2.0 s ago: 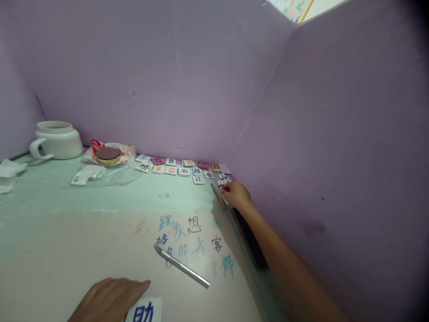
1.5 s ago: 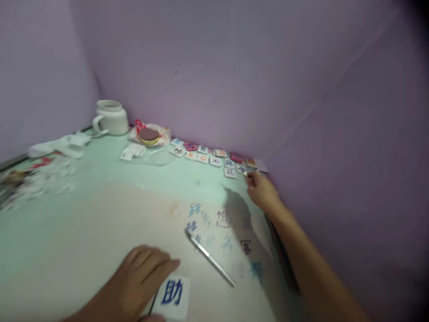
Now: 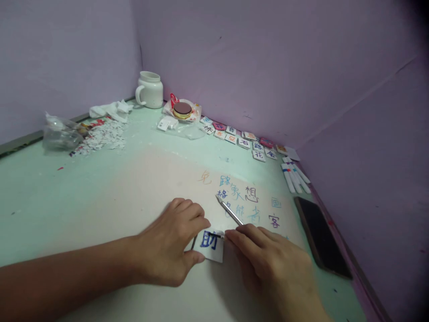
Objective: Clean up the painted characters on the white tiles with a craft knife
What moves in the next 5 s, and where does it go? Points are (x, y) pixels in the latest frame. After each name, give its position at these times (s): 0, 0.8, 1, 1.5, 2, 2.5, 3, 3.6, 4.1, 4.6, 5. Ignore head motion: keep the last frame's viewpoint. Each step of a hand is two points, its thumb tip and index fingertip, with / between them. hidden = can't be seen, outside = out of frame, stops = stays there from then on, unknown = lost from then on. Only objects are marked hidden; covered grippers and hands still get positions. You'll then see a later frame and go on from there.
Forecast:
wooden-handled carving knife: (225, 235) (222, 233) (222, 232) (222, 235) (221, 233) (219, 228) (217, 226) (233, 227) (228, 240) (226, 244) (224, 242)
left hand: (199, 252)/(210, 236) (196, 252)/(209, 237) (196, 253)/(210, 238) (197, 250)/(210, 237) (198, 251)/(213, 238) (196, 251)/(212, 241) (195, 252)/(206, 247) (196, 252)/(210, 238) (201, 268)/(207, 240) (200, 265)/(209, 240) (199, 263)/(207, 242)
right hand: (240, 239)/(227, 237) (244, 237)/(227, 242) (238, 235)/(226, 239) (231, 235)/(221, 237) (234, 234)/(225, 238) (226, 225)/(217, 231) (224, 222)/(214, 230) (239, 226)/(228, 225) (240, 243)/(229, 244) (235, 244)/(226, 246) (237, 242)/(231, 251)

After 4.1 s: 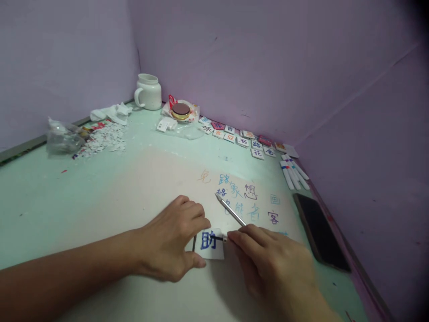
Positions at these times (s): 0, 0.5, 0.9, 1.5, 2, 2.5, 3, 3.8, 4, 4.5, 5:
wooden-handled carving knife: (227, 239) (224, 243) (223, 241) (220, 244) (222, 242) (222, 241) (221, 240) (220, 239) (221, 238) (221, 240) (225, 243)
left hand: (201, 267)/(207, 239) (201, 264)/(208, 239) (199, 262)/(207, 241) (201, 260)/(208, 239) (201, 260)/(206, 241) (201, 261)/(207, 241) (201, 263)/(207, 240) (202, 264)/(208, 240) (201, 263)/(210, 238) (199, 260)/(208, 241) (200, 256)/(210, 239)
right hand: (238, 241)/(228, 242) (234, 242)/(225, 245) (235, 240)/(230, 249) (232, 242)/(227, 254) (230, 238)/(234, 252) (229, 237)/(233, 249) (230, 238)/(232, 250) (228, 237)/(228, 245) (227, 237)/(225, 244) (226, 238)/(220, 242) (231, 243)/(226, 243)

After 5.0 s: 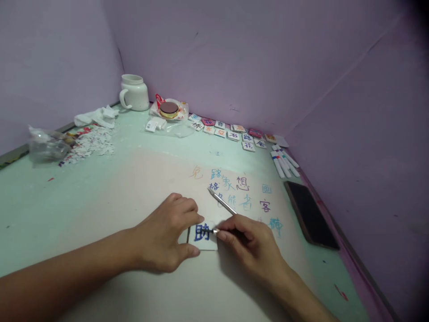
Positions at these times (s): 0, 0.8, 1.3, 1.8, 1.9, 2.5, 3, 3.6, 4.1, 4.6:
wooden-handled carving knife: (218, 232) (214, 233) (214, 230) (225, 224) (223, 232) (223, 234) (221, 240) (216, 241) stops
left hand: (194, 247)/(204, 229) (196, 249)/(202, 229) (195, 251)/(203, 231) (192, 248)/(202, 230) (193, 248)/(203, 229) (202, 263)/(205, 219) (197, 253)/(209, 226) (196, 253)/(206, 227) stops
right hand: (224, 231)/(219, 232) (229, 232)/(217, 237) (220, 226)/(216, 235) (228, 225)/(224, 226) (229, 231)/(222, 234) (231, 234)/(226, 238) (229, 238)/(224, 245) (225, 238)/(227, 251) (225, 243)/(224, 257) (224, 245)/(217, 252)

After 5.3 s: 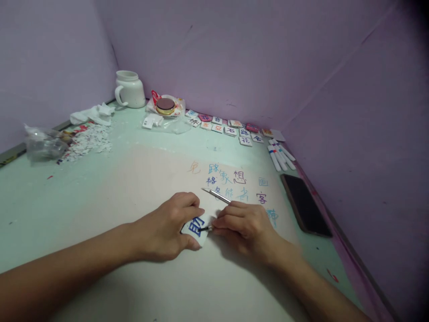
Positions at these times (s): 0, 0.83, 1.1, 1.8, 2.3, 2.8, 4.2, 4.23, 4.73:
white tile with blue 助 character: (196, 228) (198, 227) (201, 228) (202, 233) stops
wooden-handled carving knife: (212, 228) (212, 226) (213, 226) (222, 216) (222, 224) (218, 222) (214, 221) stops
left hand: (194, 243)/(205, 223) (197, 247)/(202, 215) (191, 244)/(207, 222) (190, 241)/(215, 226) (188, 237)/(206, 222) (205, 252)/(205, 222) (197, 248)/(203, 228) stops
right hand: (218, 226)/(212, 231) (214, 226)/(213, 228) (219, 224)/(214, 230) (224, 217)/(222, 217) (228, 222)/(220, 224) (225, 220)/(221, 225) (219, 217)/(216, 224) (220, 217)/(216, 225) (214, 217)/(213, 221)

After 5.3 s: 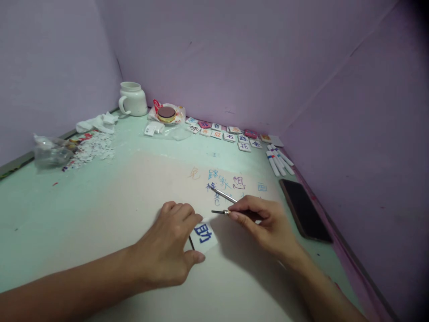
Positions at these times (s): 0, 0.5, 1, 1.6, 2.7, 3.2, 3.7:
white tile with blue 助 character: (203, 235) (201, 237) (193, 205) (185, 199) hidden hidden (180, 196)
wooden-handled carving knife: (230, 212) (233, 219) (245, 204) (241, 206) (237, 204) stops
silver metal craft knife: (231, 199) (239, 193) (238, 189) stops
left hand: (198, 252)/(204, 228) (191, 245)/(210, 221) (171, 209)/(193, 194) (180, 205)/(192, 185) unknown
right hand: (231, 213)/(230, 214) (234, 219)/(230, 220) (246, 204)/(243, 206) (243, 206)/(240, 208) (241, 203)/(235, 204) stops

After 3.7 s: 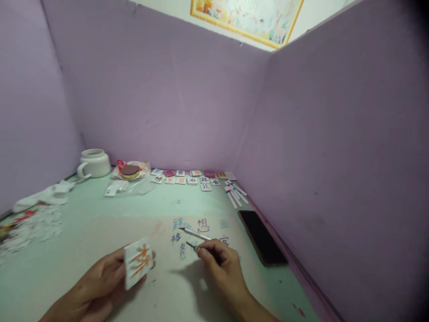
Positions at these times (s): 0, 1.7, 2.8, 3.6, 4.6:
white tile with blue 助 character: (139, 262) (171, 259) (191, 212) (169, 285) (168, 287)
wooden-handled carving knife: (199, 250) (200, 252) (207, 248) (205, 248) (196, 263)
left hand: (128, 264)/(143, 247) (115, 312)/(125, 268) (182, 217)/(200, 214) (159, 306)/(170, 278) (159, 305)/(170, 278)
right hand: (201, 248)/(198, 252) (202, 250)/(199, 253) (209, 247)/(205, 249) (209, 253)/(209, 251) (207, 268)/(196, 265)

